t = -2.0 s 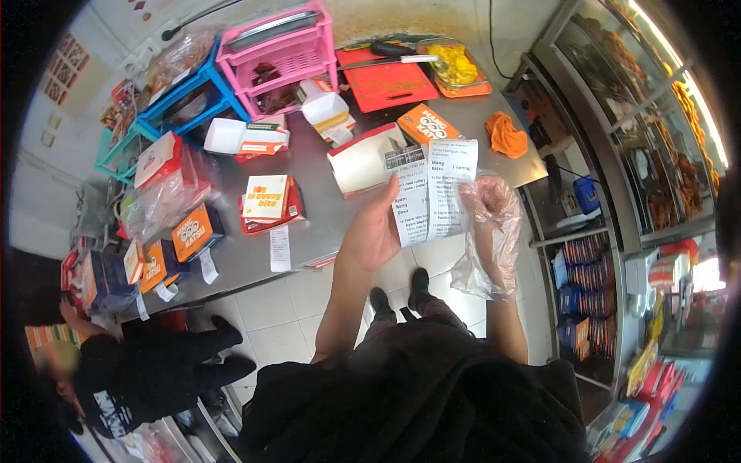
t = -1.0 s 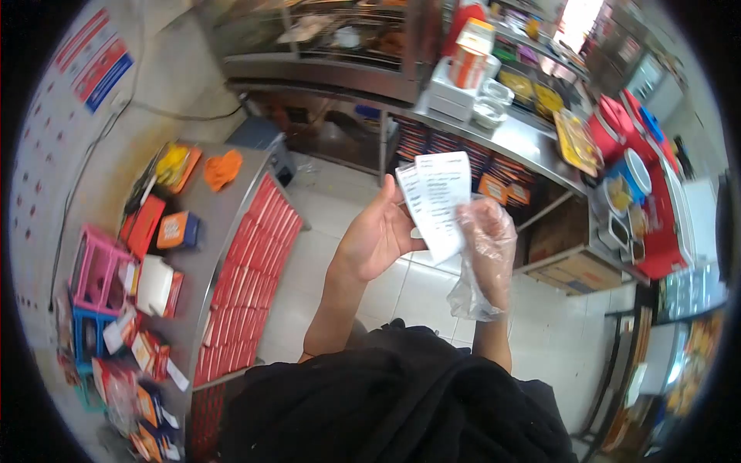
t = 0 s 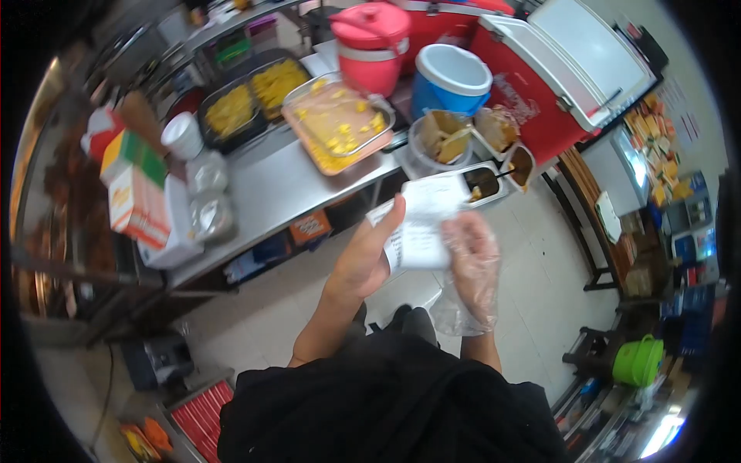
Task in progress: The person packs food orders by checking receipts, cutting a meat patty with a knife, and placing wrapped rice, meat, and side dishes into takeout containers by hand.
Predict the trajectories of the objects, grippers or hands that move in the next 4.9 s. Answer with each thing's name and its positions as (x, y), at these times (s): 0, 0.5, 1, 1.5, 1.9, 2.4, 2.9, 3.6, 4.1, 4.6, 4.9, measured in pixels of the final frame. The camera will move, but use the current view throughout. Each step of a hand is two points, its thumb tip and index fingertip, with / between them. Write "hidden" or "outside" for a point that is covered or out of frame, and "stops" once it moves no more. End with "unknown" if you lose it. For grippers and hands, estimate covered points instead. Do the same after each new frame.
white paper order receipts: (421, 222) (513, 110) (498, 81) (456, 91) (458, 92) (435, 106) (414, 132) outside (259, 439) outside outside
round pink cooler lid: (370, 23) (370, 23) (370, 23) (370, 23) (377, 22) (428, 22) (474, 47) hidden hidden hidden hidden
left hand: (399, 198)/(426, 191) (491, 85)/(508, 94) (491, 65)/(490, 68) (449, 81)/(439, 77) (455, 79)/(443, 74) (430, 91)/(420, 90) (403, 116)/(396, 112) outside outside/(205, 404) outside/(195, 443) outside
right hand: (445, 227)/(447, 221) (528, 102)/(524, 102) (465, 50)/(464, 51) (433, 108)/(433, 105) (390, 1)/outside (417, 6)/(413, 6) (373, 30)/(370, 26) (363, 65)/(359, 54) (350, 48)/(348, 36) outside (137, 387)/(114, 380)

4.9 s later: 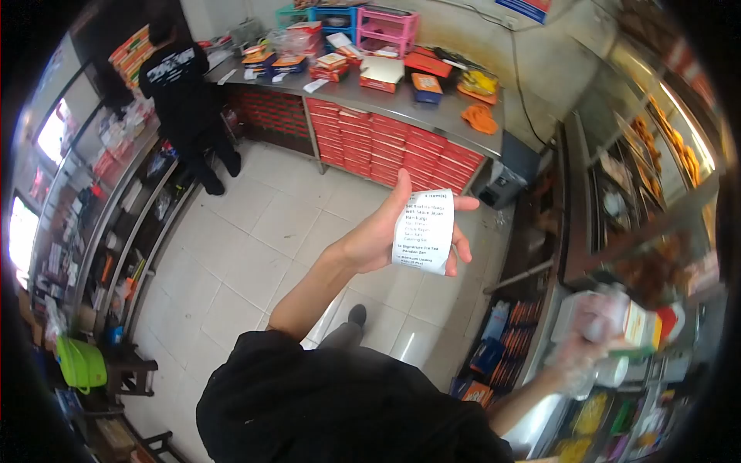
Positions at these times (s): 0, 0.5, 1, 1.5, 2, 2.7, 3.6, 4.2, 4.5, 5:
white paper order receipts: (424, 231) (364, 103) (384, 44) (400, 83) (420, 82) (415, 102) (462, 79) (465, 81) stops
paper-wrapped rice ball: (600, 318) (465, 168) (453, 97) (448, 93) (449, 92) (451, 91) (432, 89) stops
orange and blue takeout box with white inside: (426, 87) (426, 87) (426, 87) (426, 79) (437, 76) (429, 89) (435, 72) stops
left hand: (400, 163)/(475, 203) (366, 87)/(382, 93) (374, 32)/(395, 39) (410, 77)/(411, 85) (428, 81)/(426, 86) (419, 93)/(416, 97) (467, 73)/(467, 81) stops
right hand: (607, 320)/(621, 290) (464, 169)/(465, 166) (447, 95)/(457, 91) (423, 80)/(430, 76) (448, 62)/(449, 64) (445, 91)/(448, 90) (470, 72)/(470, 71) (472, 75)/(478, 75) (476, 86)/(478, 88) (475, 76)/(477, 80)

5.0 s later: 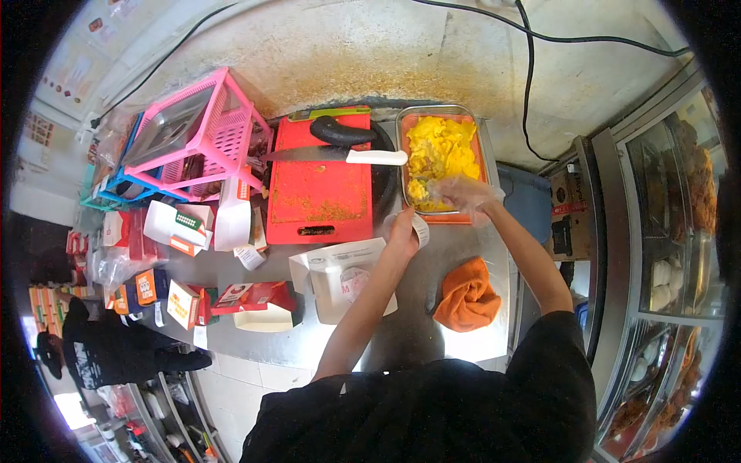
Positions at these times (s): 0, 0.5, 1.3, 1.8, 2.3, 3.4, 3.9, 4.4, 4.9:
white paper order receipts: (419, 230) (304, 350) (276, 363) (297, 359) (298, 355) (261, 368) (208, 366) (159, 364) (148, 377)
metal serving spoon: (431, 191) (392, 290) (450, 175) (443, 187) (425, 193) (422, 179) stops
scoop of yellow scrambled egg: (419, 191) (379, 293) (330, 294) stops
left hand: (412, 204)/(418, 204) (286, 326)/(310, 316) (261, 349)/(276, 328) (289, 344)/(300, 329) (288, 337)/(300, 322) (233, 350)/(258, 327) (176, 362)/(195, 332) (132, 352)/(140, 332) (119, 357)/(118, 342)
right hand: (436, 192)/(441, 198) (399, 297)/(402, 301) (447, 190)/(451, 189) (448, 198)/(456, 197) (439, 195)/(439, 202) (379, 257)/(379, 244) (243, 381)/(239, 367) (186, 382)/(190, 382) (181, 405)/(187, 401)

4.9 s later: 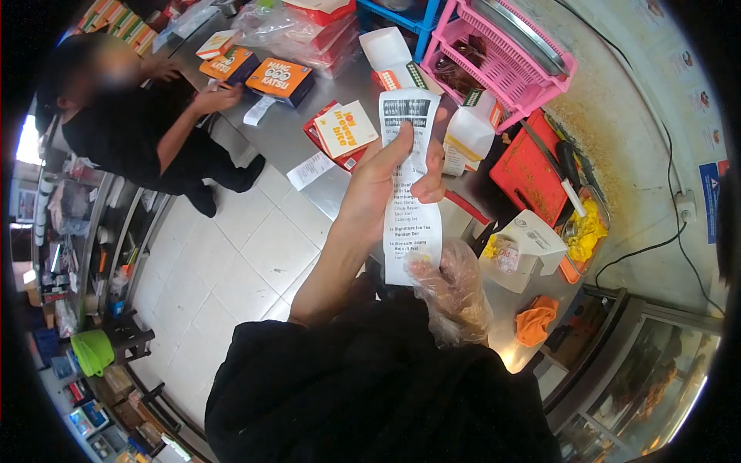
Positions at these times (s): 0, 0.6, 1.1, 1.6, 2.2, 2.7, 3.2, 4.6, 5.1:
white paper order receipts: (411, 191) (546, 285) (590, 366) (592, 363) (587, 297) (543, 157) (558, 132) (570, 138) (563, 140)
brown meat patty: hidden hidden hidden hidden (613, 423) (541, 184) (541, 176) stops
kitchen knife with white handle: (558, 176) (558, 176) (558, 176) (558, 176) (558, 176) (558, 176) (558, 176) (553, 190) (549, 190)
left hand: (399, 119)/(441, 110) (567, 235)/(571, 247) (601, 358)/(599, 362) (600, 357)/(600, 359) (595, 290)/(594, 294) (546, 145)/(551, 151) (560, 117)/(567, 132) (574, 143)/(576, 133) (559, 143)/(563, 131)
right hand: (414, 263)/(413, 261) (534, 331)/(527, 320) outside outside (622, 425)/(627, 420) (562, 183)/(556, 176) (558, 168)/(556, 164) (556, 219)/(557, 200) (555, 210)/(552, 204)

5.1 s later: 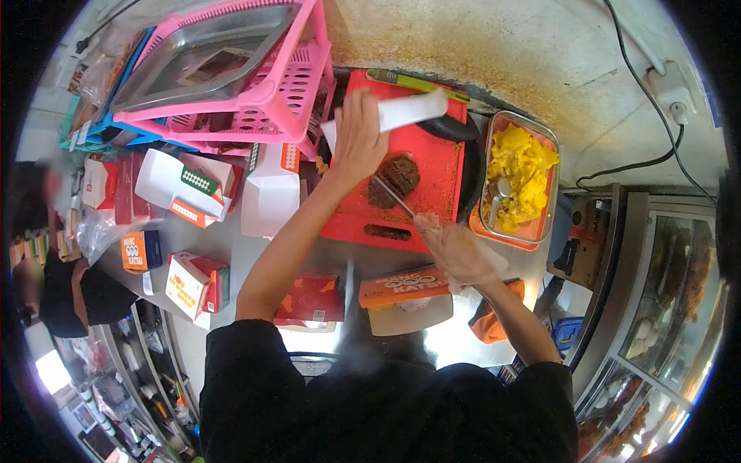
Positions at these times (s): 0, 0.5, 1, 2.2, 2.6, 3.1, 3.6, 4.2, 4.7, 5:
white paper order receipts: (388, 113) (297, 137) (218, 241) (199, 359) (265, 445) outside outside (349, 308) (352, 301) (351, 287)
paper-wrapped rice ball: (413, 303) (413, 303) (413, 303) (413, 303) (413, 303) (413, 303) (413, 303) (406, 300) (415, 320) (415, 320)
brown meat patty: (394, 182) (394, 182) hidden (408, 192) (489, 291) hidden hidden (443, 287) stops
kitchen knife with white handle: (405, 206) (428, 154) (449, 168) stops
left hand: (385, 123)/(378, 102) (267, 103)/(333, 106) (172, 194)/(244, 214) (152, 324)/(228, 364) (196, 412)/outside outside outside (368, 316)/(354, 310) (363, 309)/(356, 300) (360, 299)/(357, 294)
right hand: (426, 235)/(422, 219) (457, 192)/(456, 180) (369, 235)/(367, 219) (395, 179)/(386, 163) (512, 291)/(496, 272) (421, 282)/(430, 267) (425, 324)/(432, 304) (402, 320)/(407, 312) (375, 305)/(374, 292) (379, 314)/(377, 305)

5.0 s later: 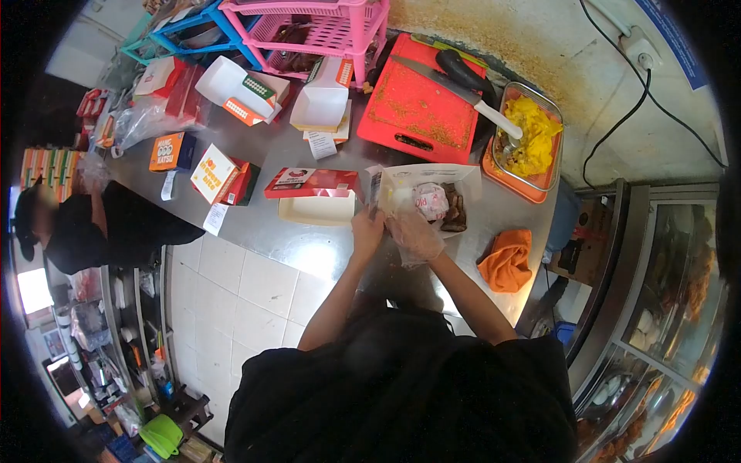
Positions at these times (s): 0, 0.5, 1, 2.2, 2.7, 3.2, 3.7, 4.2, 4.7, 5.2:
white paper order receipts: (373, 194) (366, 197) (367, 221) (386, 212) (383, 214) (367, 235) (158, 177) (96, 147) (89, 157) (88, 164)
scoop of yellow scrambled egg: (402, 215) (418, 216) (522, 155) hidden hidden hidden hidden hidden hidden hidden
brown meat patty: (454, 208) (454, 208) (454, 208) (454, 208) (455, 203) (434, 214) stops
left hand: (379, 207)/(376, 204) (377, 205)/(376, 211) (375, 219)/(380, 224) (399, 215)/(391, 211) (390, 212)/(384, 205) (376, 230)/(381, 230) (127, 162)/(170, 135) (86, 141)/(101, 118) (78, 151)/(93, 130) (75, 156)/(94, 135)
right hand: (394, 227)/(393, 219) (416, 194)/(407, 204) (530, 147)/(535, 150) (504, 207)/(505, 203) (437, 213)/(439, 209) (453, 220)/(458, 216) (339, 148)/(344, 143) (208, 123)/(218, 124) (229, 152)/(233, 158) (240, 165)/(243, 172)

